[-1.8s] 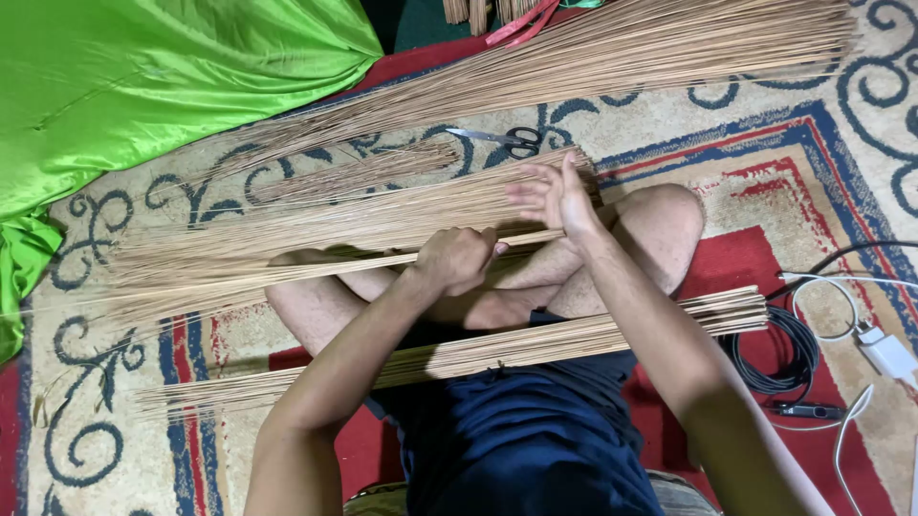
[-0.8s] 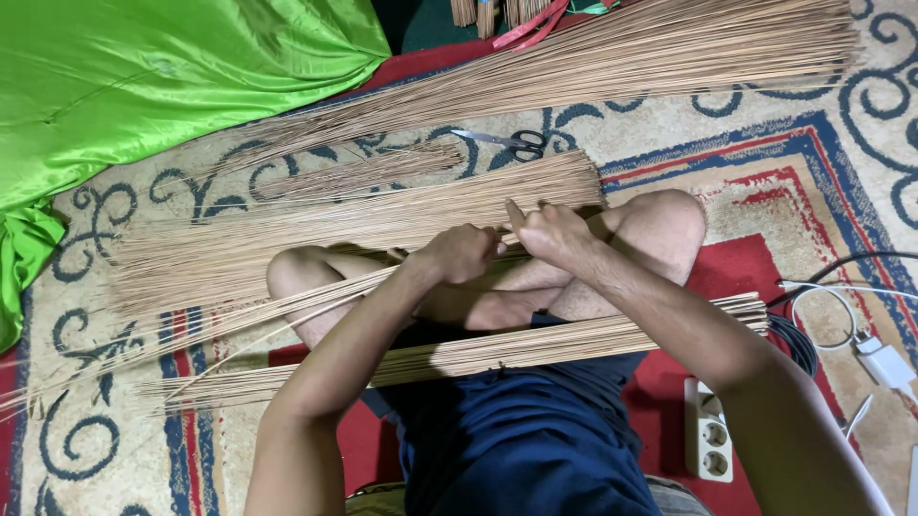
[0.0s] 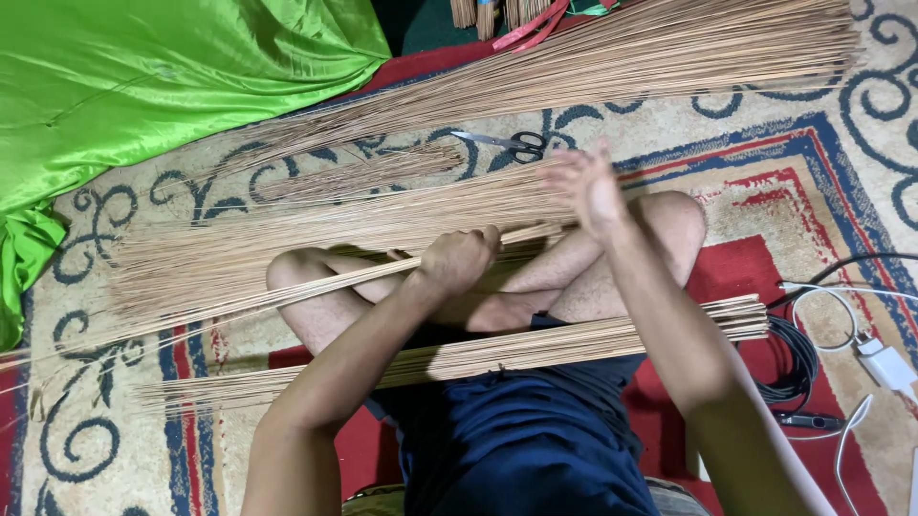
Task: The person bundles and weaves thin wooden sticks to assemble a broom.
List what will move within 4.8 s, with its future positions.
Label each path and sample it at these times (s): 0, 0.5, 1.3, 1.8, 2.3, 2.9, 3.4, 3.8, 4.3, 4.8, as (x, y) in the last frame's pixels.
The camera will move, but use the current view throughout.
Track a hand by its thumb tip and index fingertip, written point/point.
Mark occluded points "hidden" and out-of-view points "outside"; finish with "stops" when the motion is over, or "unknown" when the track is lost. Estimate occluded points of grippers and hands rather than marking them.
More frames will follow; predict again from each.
thin bunch of long wooden sticks: (316, 287) (315, 279) (274, 319) (274, 317) (271, 318) (283, 312) (307, 304) (321, 329) (327, 344) (314, 359)
left hand: (484, 258)/(482, 253) (471, 257)/(474, 258) (421, 263)/(420, 254) (422, 261)/(421, 254) (422, 263)/(422, 257) (424, 238)/(421, 236) (477, 223)/(461, 215) (472, 246)/(462, 240) (467, 242)/(458, 242) (463, 256)/(460, 252)
right hand: (604, 139)/(551, 151) (574, 155)/(524, 171) (548, 211)/(549, 202) (537, 212)/(542, 209) (541, 212)/(539, 204) (544, 199)/(537, 198) (538, 215)/(529, 220) (538, 229)/(534, 234) (575, 184)/(581, 174) (561, 185)/(579, 168)

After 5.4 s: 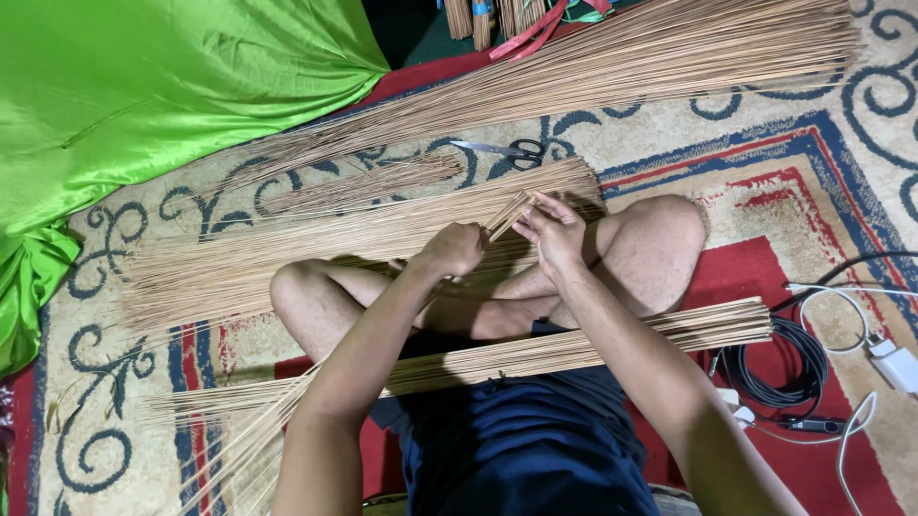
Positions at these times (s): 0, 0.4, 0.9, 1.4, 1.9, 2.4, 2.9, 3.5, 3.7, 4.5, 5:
thin bunch of long wooden sticks: (316, 373) (338, 378) (333, 367) (333, 365) (318, 311) (324, 302) (321, 289) (319, 263) (319, 278) (320, 282) (321, 292)
left hand: (479, 248)/(473, 255) (483, 238)/(486, 251) (486, 228)/(485, 245) (488, 226)/(488, 243) (492, 253)/(473, 262) (512, 271)/(498, 270) (496, 260)/(483, 258) (489, 260)/(490, 250) (508, 264)/(489, 255) (493, 264)/(492, 255) (505, 261)/(490, 258)
right hand: (522, 207)/(534, 190) (520, 206)/(533, 190) (523, 203)/(535, 189) (523, 201)/(538, 186) (599, 170)/(579, 168) (576, 167)/(523, 175) (591, 163)/(535, 172) (516, 269)/(518, 262) (521, 259)/(516, 255) (521, 243)/(526, 236) (523, 234)/(533, 233)

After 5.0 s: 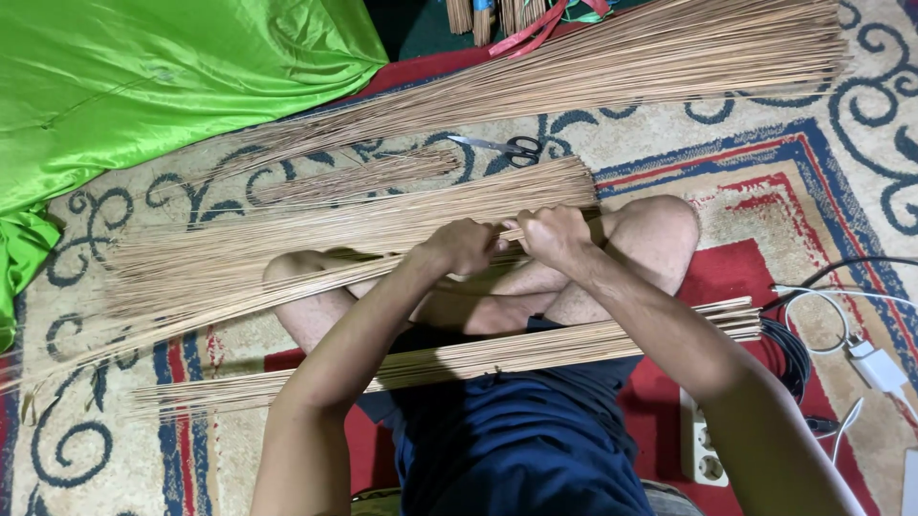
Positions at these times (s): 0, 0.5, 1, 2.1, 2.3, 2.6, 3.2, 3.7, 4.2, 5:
thin bunch of long wooden sticks: (316, 284) (316, 299) (313, 264) (313, 276) (314, 285) (313, 297) (310, 298) (314, 310) (286, 318) (273, 329)
left hand: (503, 256)/(487, 253) (505, 252)/(493, 251) (483, 251)/(485, 248) (471, 268)/(471, 256) (478, 274)/(479, 264) (469, 246)/(459, 245) (472, 242)/(459, 243) (477, 241)/(465, 243) (447, 236)/(435, 238) (418, 261)/(415, 260)
right hand: (520, 230)/(531, 230) (525, 232)/(532, 229) (512, 255)/(528, 251) (589, 157)/(529, 176) (571, 165)/(510, 186) (543, 208)/(539, 198) (539, 212)/(532, 202) (534, 234)/(538, 197) (553, 206)/(552, 170) (539, 221)/(540, 215)

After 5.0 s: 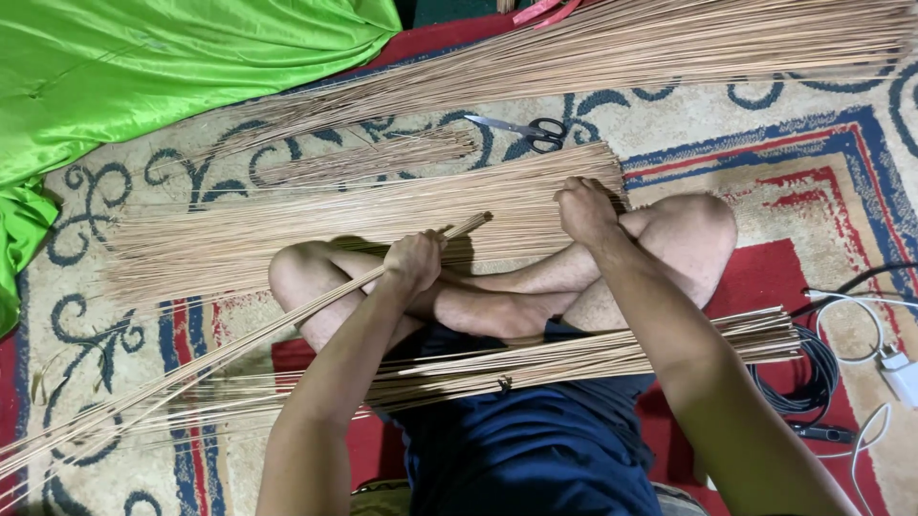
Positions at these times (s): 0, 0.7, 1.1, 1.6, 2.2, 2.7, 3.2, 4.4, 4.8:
thin bunch of long wooden sticks: (280, 321) (287, 309) (280, 266) (308, 253) (308, 334) (322, 368) (354, 378) (356, 376) (314, 280)
left hand: (430, 252)/(427, 250) (437, 244)/(434, 244) (454, 227)/(447, 229) (463, 187)/(460, 190) (497, 260)/(488, 264) (497, 268)/(489, 285) (503, 250)/(498, 267) (507, 241)/(498, 265) (507, 243)/(486, 243)
right hand: (560, 212)/(561, 206) (565, 211)/(561, 205) (567, 208)/(566, 201) (576, 189)/(574, 179) (539, 243)/(534, 243) (574, 209)/(570, 197) (553, 208)/(563, 182) (538, 208)/(551, 193) (603, 182)/(572, 188)

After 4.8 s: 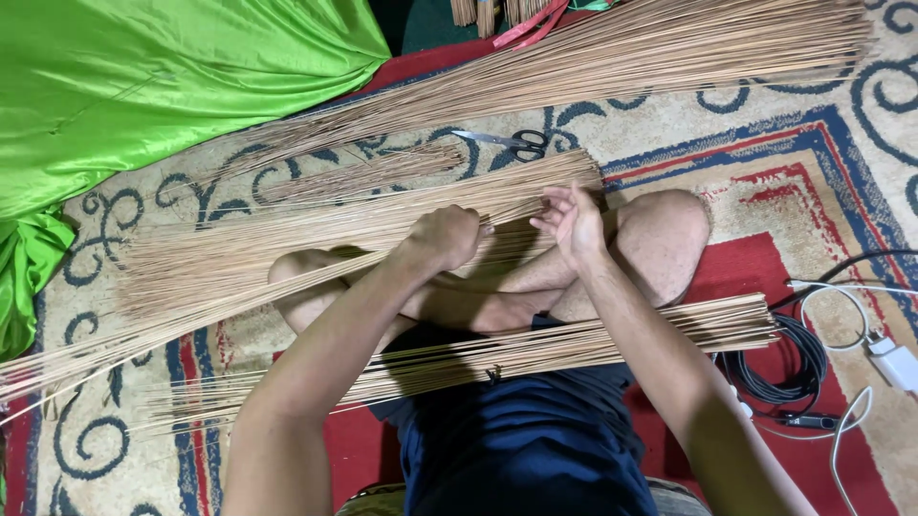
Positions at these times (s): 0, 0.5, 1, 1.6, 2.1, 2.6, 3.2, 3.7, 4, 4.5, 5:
thin bunch of long wooden sticks: (308, 280) (312, 257) (310, 254) (304, 254) (306, 258) (304, 263) (306, 239) (307, 252) (308, 243) (307, 233) (310, 251)
left hand: (489, 240)/(470, 242) (491, 253)/(473, 241) (483, 240)/(461, 233) (476, 239)/(453, 232) (473, 239)/(450, 235) (470, 239)/(447, 234) (484, 243)/(475, 238) (488, 243)/(480, 236) (490, 243)/(480, 228) (480, 238)/(485, 228) (485, 242)/(480, 236)
right hand: (576, 181)/(549, 189) (611, 154)/(555, 159) (557, 193)/(551, 186) (539, 215)/(538, 205) (538, 215)/(535, 206) (535, 221)/(530, 205) (514, 258)/(514, 245) (533, 229)/(511, 207) (523, 230)/(522, 223) (512, 243)/(524, 243) (518, 239)/(530, 238)

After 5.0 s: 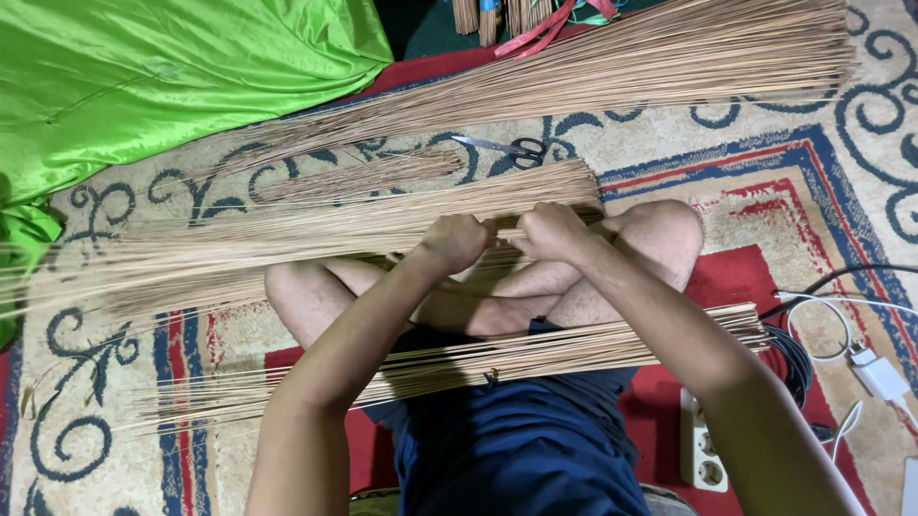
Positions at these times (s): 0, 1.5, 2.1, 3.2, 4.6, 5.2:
thin bunch of long wooden sticks: (308, 249) (316, 267) (316, 260) (312, 240) (312, 260) (275, 294)
left hand: (483, 245)/(479, 239) (483, 244)/(482, 242) (478, 241)/(482, 242) (475, 243)/(478, 236) (468, 243)/(461, 239) (432, 262)/(423, 260)
right hand: (516, 243)/(528, 243) (597, 154)/(525, 173) (595, 156)/(523, 175) (514, 244)/(519, 236) (518, 249)/(518, 232) (553, 190)/(551, 180)

